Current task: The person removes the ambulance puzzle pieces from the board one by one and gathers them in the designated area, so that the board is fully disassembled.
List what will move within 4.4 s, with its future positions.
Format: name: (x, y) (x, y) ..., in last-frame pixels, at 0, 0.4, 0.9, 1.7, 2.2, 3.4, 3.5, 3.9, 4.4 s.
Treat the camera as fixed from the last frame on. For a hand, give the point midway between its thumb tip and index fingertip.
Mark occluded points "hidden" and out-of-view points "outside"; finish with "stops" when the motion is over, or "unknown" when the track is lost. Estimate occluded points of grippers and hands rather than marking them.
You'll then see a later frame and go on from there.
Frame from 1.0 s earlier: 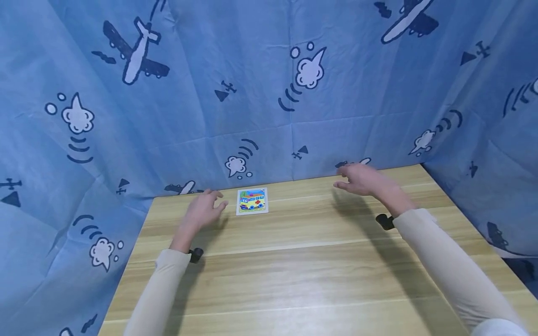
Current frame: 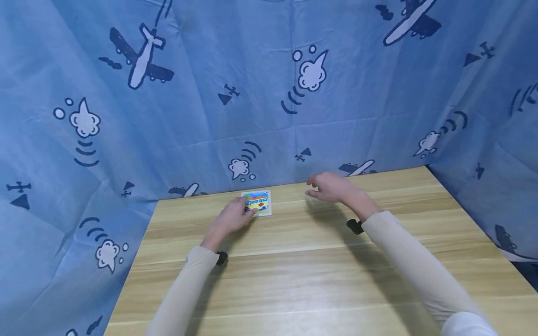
left hand: (260, 203) (265, 200) (269, 199) (275, 201) (276, 202) unknown
right hand: (315, 190) (304, 191) (288, 193) (278, 194) stops

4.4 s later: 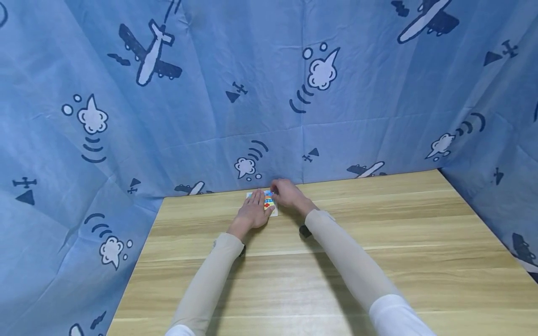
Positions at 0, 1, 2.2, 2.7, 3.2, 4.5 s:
blue corner puzzle piece: (269, 194) (273, 191) (314, 188) (333, 192) (340, 190) (341, 191)
right hand: (281, 194) (286, 190) (325, 184) (345, 187) (352, 186) (351, 185)

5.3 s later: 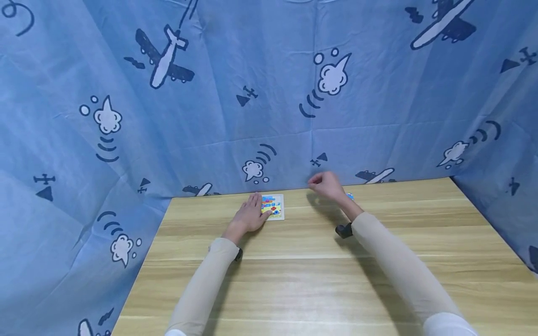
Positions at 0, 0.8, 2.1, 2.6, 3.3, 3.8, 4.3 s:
blue and red puzzle piece: (268, 198) (268, 198) (268, 198) (266, 198) (266, 198) (267, 195) (281, 192)
right hand: (318, 185) (296, 190) (280, 200) (280, 198) (280, 197) (282, 193) (295, 190)

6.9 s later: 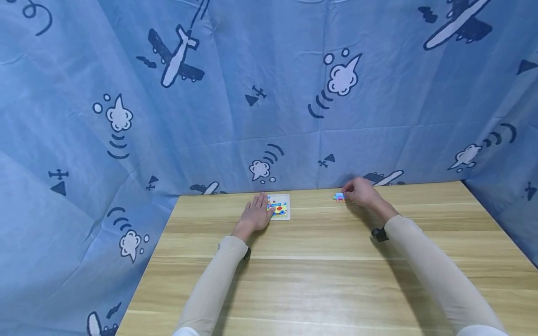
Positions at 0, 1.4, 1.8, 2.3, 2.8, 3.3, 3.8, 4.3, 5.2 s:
right hand: (352, 194) (345, 186) (322, 184) (299, 188) (285, 197) (280, 201) stops

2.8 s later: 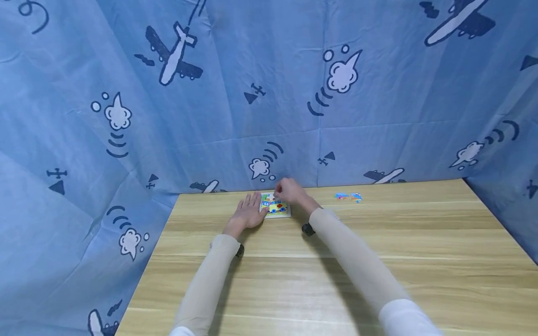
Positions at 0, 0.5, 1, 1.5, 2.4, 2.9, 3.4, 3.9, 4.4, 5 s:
green corner puzzle piece: (265, 197) (265, 197) (265, 197) (264, 198) (265, 196) (270, 194) (278, 191) (292, 191) (310, 191) (322, 194)
right hand: (285, 195) (279, 200) (278, 200) (278, 201) (279, 199) (282, 193) (290, 188) (305, 187) (323, 187) (335, 191)

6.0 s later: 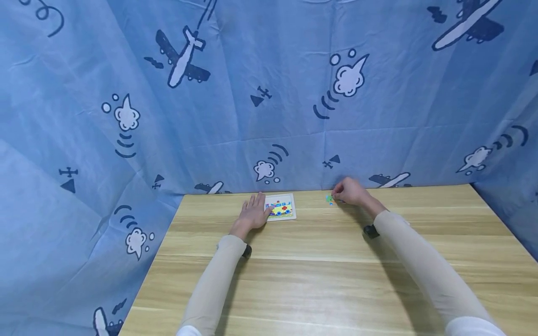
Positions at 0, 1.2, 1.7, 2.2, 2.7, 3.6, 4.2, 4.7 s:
right hand: (342, 197) (330, 194) (311, 196) (300, 203) stops

